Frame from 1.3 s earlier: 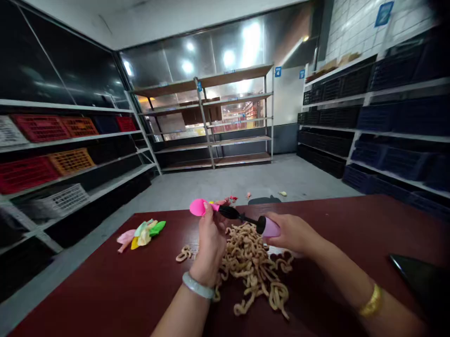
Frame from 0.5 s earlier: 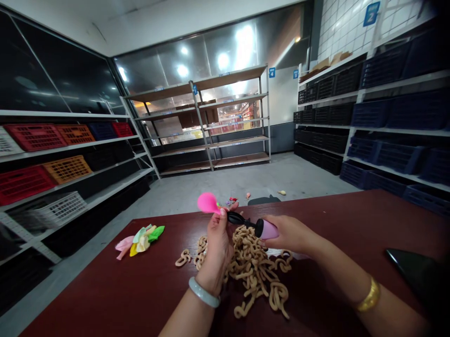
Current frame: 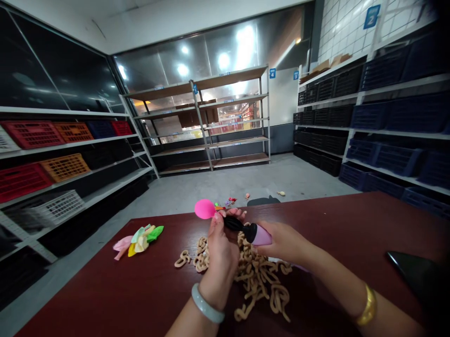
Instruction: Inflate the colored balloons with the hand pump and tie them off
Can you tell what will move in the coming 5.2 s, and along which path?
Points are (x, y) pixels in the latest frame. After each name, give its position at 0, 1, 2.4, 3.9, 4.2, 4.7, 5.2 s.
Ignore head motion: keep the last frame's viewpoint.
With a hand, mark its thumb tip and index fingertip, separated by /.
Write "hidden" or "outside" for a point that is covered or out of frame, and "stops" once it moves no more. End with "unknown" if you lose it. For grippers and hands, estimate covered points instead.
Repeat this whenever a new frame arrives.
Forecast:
bright pink balloon: (205, 209) (212, 206) (166, 209) (206, 205) (181, 205) (182, 207) (196, 204)
left hand: (219, 212)/(226, 215) (229, 213)/(231, 216) (183, 206)/(189, 210) (231, 216)/(233, 220) (208, 208)/(211, 214) (208, 210)/(211, 215) (224, 212)/(225, 218)
right hand: (256, 249)/(252, 230) (255, 251)/(256, 236) (257, 259)/(256, 241) (259, 248)/(264, 236) (252, 250)/(256, 235) (260, 250)/(266, 238) (254, 250)/(258, 234)

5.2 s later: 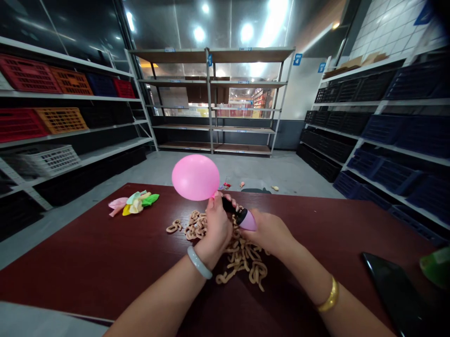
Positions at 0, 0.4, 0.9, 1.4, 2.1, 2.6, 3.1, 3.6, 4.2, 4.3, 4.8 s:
bright pink balloon: (195, 178) (153, 173) (201, 181) (148, 176) (194, 173) (148, 176) (198, 177) (153, 172) (184, 176) (186, 170) (158, 173)
left hand: (222, 191)/(222, 197) (181, 178)/(185, 183) (229, 198)/(228, 203) (181, 178)/(186, 184) (224, 193)/(226, 198) (182, 180)/(184, 184) (226, 198)/(227, 203) (185, 180)/(192, 186) (223, 193)/(225, 202) (218, 190)/(220, 197) (190, 181)/(193, 188)

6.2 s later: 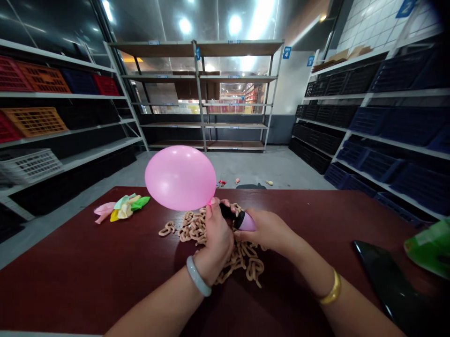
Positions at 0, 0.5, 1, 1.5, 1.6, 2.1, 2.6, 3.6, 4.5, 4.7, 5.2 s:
bright pink balloon: (181, 178) (142, 177) (173, 170) (149, 165) (127, 172) (166, 170) (168, 168) (181, 175) (172, 167) (175, 168) (220, 164)
lilac and black hand pump: (247, 223) (242, 225) (247, 224) (242, 224) (241, 227) (248, 223) (243, 223) (247, 221) (261, 211) (274, 210) (298, 218)
left hand: (217, 196)/(218, 203) (181, 183)/(187, 189) (208, 192)/(210, 199) (194, 183)/(193, 189) (176, 180)/(177, 184) (205, 188)/(205, 194) (206, 188)/(208, 195) (218, 194)/(219, 199) (201, 186)/(203, 188) (206, 185)/(207, 190) (237, 198)/(238, 208)
right hand: (237, 235)/(242, 220) (232, 237)/(235, 218) (237, 234)/(243, 221) (233, 236)/(236, 219) (233, 238)/(236, 222) (238, 235)/(243, 220) (233, 234)/(236, 217) (238, 232)/(238, 209) (256, 216)/(254, 202) (269, 215)/(270, 203) (249, 203)/(245, 207)

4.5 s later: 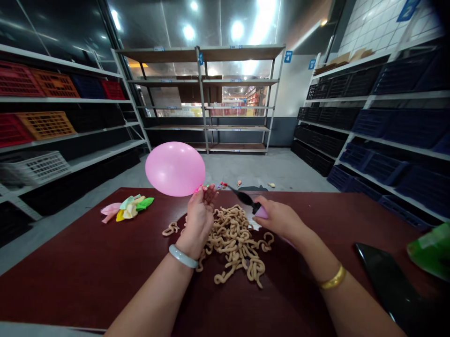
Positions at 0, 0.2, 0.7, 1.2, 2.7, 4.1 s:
bright pink balloon: (175, 168) (178, 170) (221, 166) (250, 168) (183, 148) (190, 165)
lilac and black hand pump: (262, 212) (274, 211) (296, 220) stops
short beige cord: hidden hidden hidden hidden (211, 200) (216, 186)
left hand: (203, 187)/(205, 190) (208, 187)/(209, 191) (238, 199)/(239, 209) (251, 209)/(252, 222) (182, 178)/(186, 182) (209, 187)/(208, 190)
right hand: (257, 217)/(255, 203) (270, 216)/(271, 205) (250, 204)/(246, 208) (252, 207)/(251, 215) (211, 195)/(215, 199) (222, 179)/(224, 183)

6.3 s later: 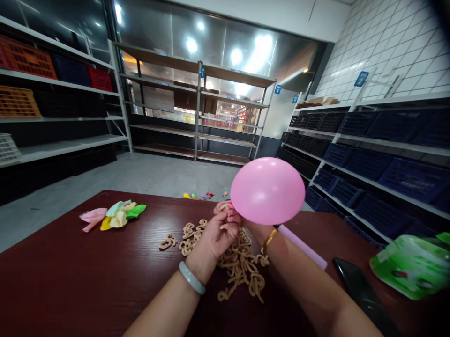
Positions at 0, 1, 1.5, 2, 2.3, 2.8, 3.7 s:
bright pink balloon: (267, 191) (240, 180) (235, 183) (234, 179) (235, 177) (234, 178) (229, 177)
short beige cord: hidden (227, 214) (230, 223) (238, 219) stops
left hand: (234, 211)/(227, 209) (237, 212)/(234, 209) (242, 215)/(240, 214) (240, 212)/(241, 211) (241, 211)/(242, 213) stops

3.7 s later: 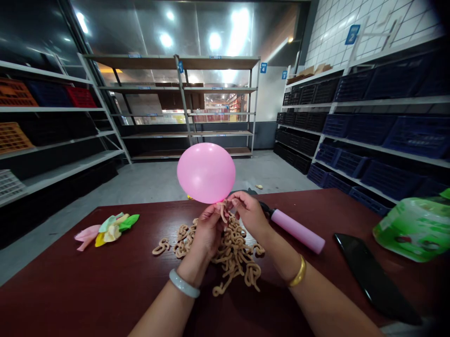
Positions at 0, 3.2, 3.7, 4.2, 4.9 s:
lilac and black hand pump: (285, 222) (285, 222) (285, 222) (285, 222) (267, 209)
pale pink balloon: (88, 234) (70, 241) (164, 200) (216, 212) (192, 206)
right hand: (232, 200)/(229, 203) (77, 243)/(74, 251) (163, 198)/(166, 203) (221, 219)/(210, 219) (266, 219)/(269, 209)

